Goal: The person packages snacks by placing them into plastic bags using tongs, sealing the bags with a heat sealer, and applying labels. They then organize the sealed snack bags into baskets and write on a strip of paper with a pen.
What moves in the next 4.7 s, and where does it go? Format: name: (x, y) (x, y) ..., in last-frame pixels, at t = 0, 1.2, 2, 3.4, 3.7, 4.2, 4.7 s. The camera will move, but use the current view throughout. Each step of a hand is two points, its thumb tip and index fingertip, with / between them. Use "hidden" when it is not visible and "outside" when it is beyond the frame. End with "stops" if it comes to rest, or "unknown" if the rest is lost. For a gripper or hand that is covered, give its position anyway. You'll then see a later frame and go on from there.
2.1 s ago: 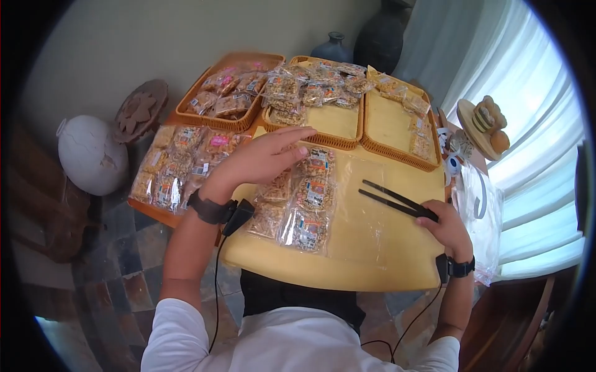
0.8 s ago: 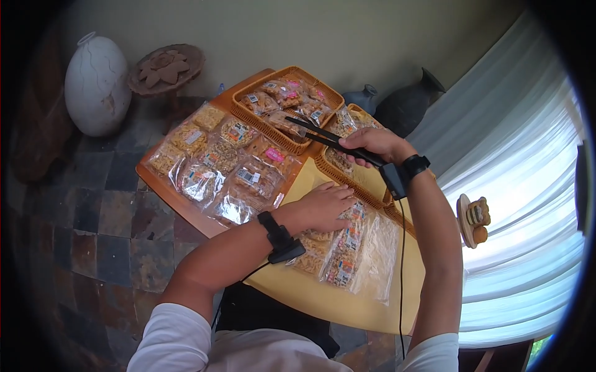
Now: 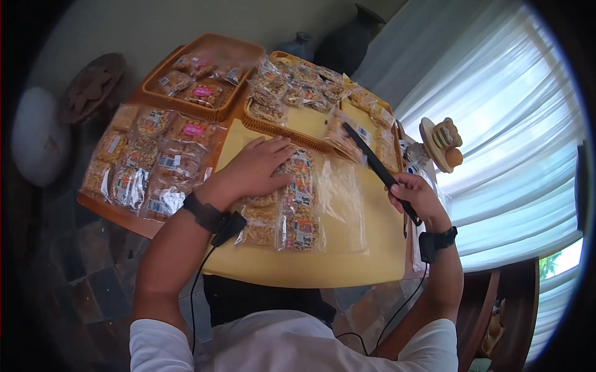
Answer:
black tongs: (377, 168) (379, 228) (385, 247) (389, 209) (375, 225) (407, 205) (268, 108)
brown snack packet: (346, 136) (353, 205) (346, 231) (342, 240) stops
right hand: (390, 186)/(387, 190) (387, 241)/(386, 245) (397, 259)/(394, 262) (399, 226)/(405, 214) (390, 240)/(391, 225) (424, 221)/(423, 213) (271, 103)/(272, 121)

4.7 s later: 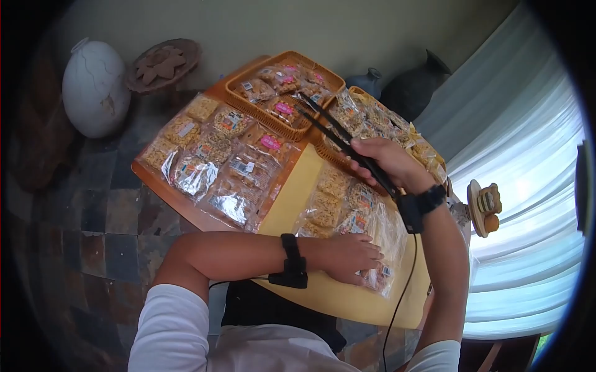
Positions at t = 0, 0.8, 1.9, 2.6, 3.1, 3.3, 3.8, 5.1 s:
black tongs: (348, 145) (286, 108) (427, 285) (428, 285) (422, 283) (409, 272) (422, 268) (343, 116)
clear bag of snack packets: (350, 223) (350, 223) (350, 223) (342, 240) (354, 248) (355, 245) (355, 245) (345, 242)
brown snack packet: (255, 90) (253, 89) (435, 259) (428, 261) (415, 263) (386, 255) (380, 252) (380, 252)
left hand: (358, 284)/(379, 265) (358, 285)/(378, 266) (388, 264)/(403, 256) (394, 250)/(401, 249) (403, 249)/(403, 249) (404, 252)/(404, 249) (407, 251)/(405, 246) (374, 201)/(372, 200)
right hand: (353, 141)/(349, 157) (287, 112)/(290, 120) (424, 309)/(423, 312) (431, 304)/(430, 306) (429, 301)/(427, 302) (420, 285)/(418, 286) (432, 284)/(430, 283) (348, 121)/(352, 136)

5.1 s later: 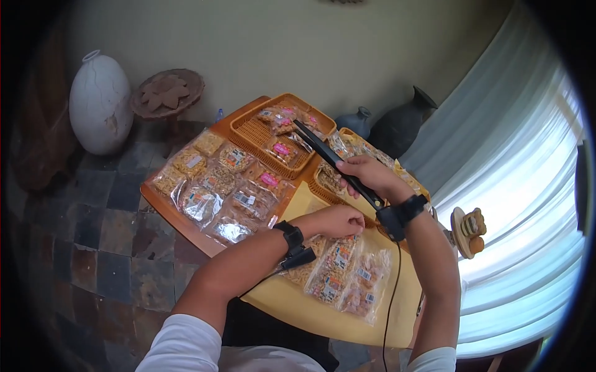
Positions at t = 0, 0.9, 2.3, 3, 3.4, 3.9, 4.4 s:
black tongs: (333, 158) (289, 136) (412, 317) (395, 288) (412, 299) (414, 287) (416, 296)
clear bag of snack packets: (335, 268) (335, 268) (350, 263) (365, 273) stops
brown snack packet: (277, 116) (260, 114) (439, 289) (428, 273) (425, 280) stops
left hand: (360, 231)/(359, 230) (361, 232)/(364, 225) (383, 291)/(381, 288) (390, 292)/(389, 289) (400, 241)/(407, 239) (374, 286)/(386, 258) (388, 270)/(394, 250)
right hand: (338, 162)/(341, 175) (285, 136)/(286, 142) (412, 329)/(409, 336) (399, 293)/(394, 300) (416, 311)/(413, 316) (415, 306)/(420, 305) (406, 307)/(408, 309)

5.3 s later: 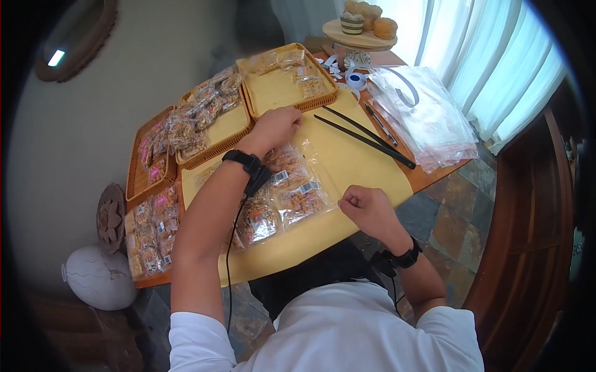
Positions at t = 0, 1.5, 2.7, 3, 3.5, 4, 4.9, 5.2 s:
white label roll with strip: (356, 81) (356, 81) (356, 81) (356, 81) (356, 81) (356, 81) (332, 102) (323, 103)
small white label sticker: hidden hidden hidden hidden hidden hidden (270, 155) (260, 147)
left hand: (295, 127)/(296, 125) (281, 127)/(282, 125) (303, 180)/(304, 151) (305, 168)/(300, 141) (309, 164)/(302, 137) (273, 132)/(274, 116) (261, 159)/(265, 159) (253, 151)/(257, 152)
right hand: (343, 205)/(348, 207) (344, 198)/(348, 196) (332, 211)/(324, 201) (333, 212)/(326, 200) (335, 224)/(333, 212) (409, 103)/(412, 91) (272, 144)/(275, 142) (266, 143)/(262, 136)

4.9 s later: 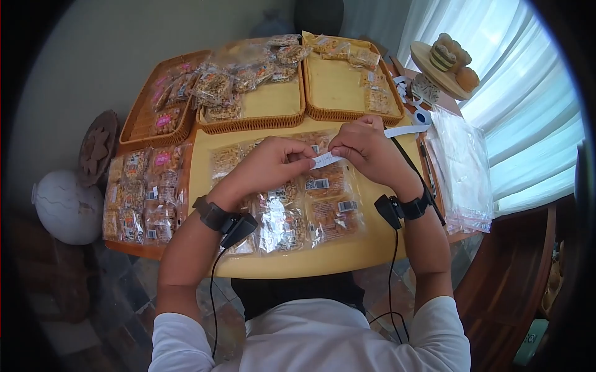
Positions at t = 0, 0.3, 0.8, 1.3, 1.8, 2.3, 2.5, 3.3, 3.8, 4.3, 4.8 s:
white label roll with strip: (400, 130) (395, 128) (388, 127) (388, 127) (381, 125) (381, 125) (384, 125) (431, 118) (421, 119) stops
small white label sticker: (321, 161) (315, 149) (317, 154) (342, 157) (331, 180) (331, 181) (334, 181) (334, 181) (334, 181) (334, 181) (331, 177)
left hand: (313, 164)/(314, 164) (309, 152)/(310, 153) (310, 161)/(312, 158) (308, 157)/(308, 156) (308, 154)/(307, 150) (308, 154)/(307, 151) (309, 156)/(309, 153) (310, 166)/(309, 163) (305, 153)/(303, 152) (214, 209)/(211, 206) (212, 188)/(211, 196)
right hand: (334, 153)/(337, 152) (329, 150)/(330, 142) (318, 159)/(320, 154) (340, 157)/(341, 153) (341, 187)/(337, 182) (349, 190)/(334, 184) (352, 183)/(337, 175) (464, 137)/(466, 133) (464, 161)/(454, 150) (353, 165)/(366, 164) (347, 152)/(352, 158)

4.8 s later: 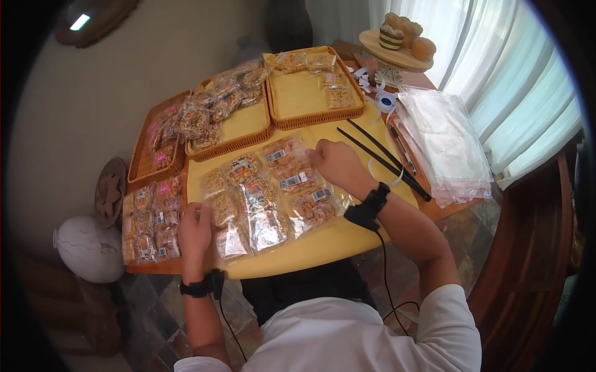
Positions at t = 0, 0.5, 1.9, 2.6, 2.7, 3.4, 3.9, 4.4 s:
clear bag of snack packets: (265, 197) (257, 203) (148, 227) (140, 231) stops
brown snack packet: (314, 207) (310, 211) (169, 245) (167, 246) (167, 246) (165, 247) hidden hidden
brown snack packet: (297, 179) (294, 179) (166, 216) (164, 217) (163, 217) (161, 218) hidden hidden
brown snack packet: (284, 154) (276, 157) (161, 193) (160, 193) (159, 193) (158, 193) hidden hidden
empty clear plastic bag: (442, 144) (442, 144) (442, 144) (442, 144) (444, 138) (421, 137) (273, 185) (229, 154)
left hand: (204, 205)/(206, 212) (196, 202)/(196, 208) (139, 209)/(131, 192) (203, 193)/(202, 167) (242, 185)/(244, 159) (279, 199)/(276, 165) (198, 194)/(201, 172) (144, 179)/(152, 162)
right hand: (312, 151)/(321, 156) (309, 150)/(317, 153) (182, 197)/(190, 205) (436, 167)/(443, 160) (438, 168)/(444, 165) (394, 168)/(393, 161) (318, 120)/(310, 134) (325, 107)/(320, 102)

